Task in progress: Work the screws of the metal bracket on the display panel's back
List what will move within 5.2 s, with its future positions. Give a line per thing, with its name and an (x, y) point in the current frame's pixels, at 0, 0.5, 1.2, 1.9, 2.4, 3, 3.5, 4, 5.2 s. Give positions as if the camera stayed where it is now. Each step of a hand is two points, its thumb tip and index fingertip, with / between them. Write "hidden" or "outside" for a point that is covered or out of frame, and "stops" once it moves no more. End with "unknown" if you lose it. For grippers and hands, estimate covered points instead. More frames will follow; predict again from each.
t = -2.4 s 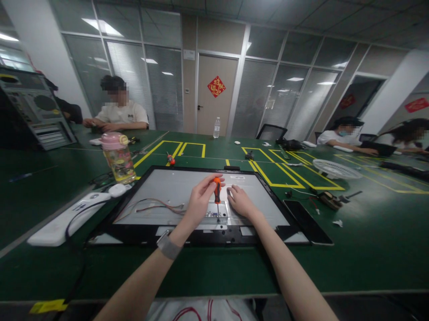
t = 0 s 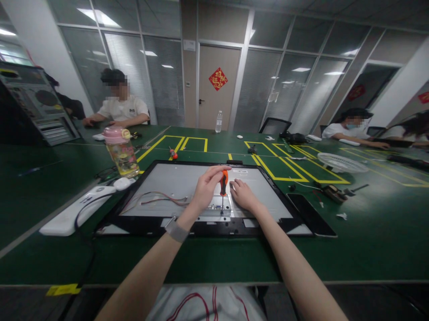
orange and black screwdriver: (223, 189) (221, 191) (222, 191) (221, 191) (221, 191) (222, 189) (220, 190) (221, 191) (194, 186)
left hand: (219, 182)/(225, 179) (222, 184)/(222, 183) (222, 184)/(226, 182) (221, 183)/(226, 180) (225, 187)/(225, 182) (219, 184)/(228, 179) (223, 185)/(224, 182) (222, 185)/(225, 181) (193, 187)/(186, 172)

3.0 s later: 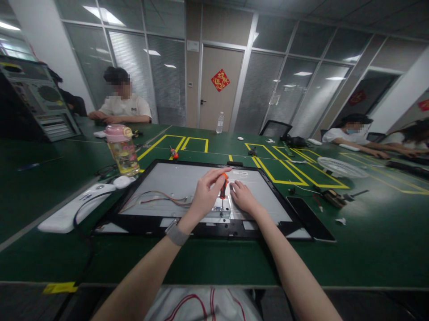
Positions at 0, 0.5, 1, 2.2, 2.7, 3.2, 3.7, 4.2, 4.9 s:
orange and black screwdriver: (223, 191) (221, 191) (222, 192) (194, 186) stops
left hand: (220, 185)/(229, 181) (223, 187)/(225, 183) (222, 186)/(225, 182) (194, 188)/(187, 172) (197, 190)/(193, 175) (194, 185)/(199, 183) (186, 180)/(194, 177) (190, 181)/(193, 177) (189, 182)/(197, 180)

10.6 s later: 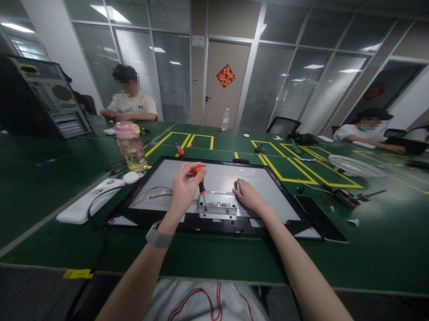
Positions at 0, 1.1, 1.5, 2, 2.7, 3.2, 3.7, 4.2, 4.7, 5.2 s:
orange and black screwdriver: (202, 186) (205, 183) (213, 184) (221, 188) (225, 188) (233, 187) (224, 185) stops
left hand: (199, 178)/(201, 174) (205, 187)/(205, 170) (210, 185)/(202, 172) (218, 193)/(212, 178) (222, 193)/(222, 180) (234, 180)/(237, 181) (218, 176)/(224, 172) (225, 180)/(230, 178) (225, 180)/(228, 179) (222, 179)/(229, 176)

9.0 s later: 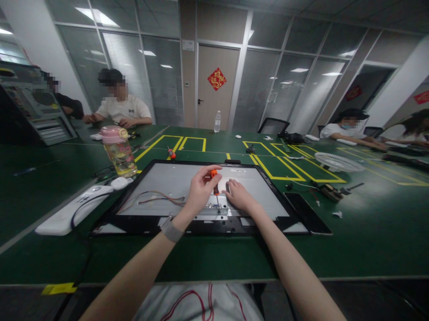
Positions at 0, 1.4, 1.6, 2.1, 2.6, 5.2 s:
right hand: (219, 199)/(222, 192) (219, 199)/(222, 194) (219, 199)/(221, 193) (219, 199)/(221, 193) (219, 200)/(222, 193) (236, 181)/(234, 173)

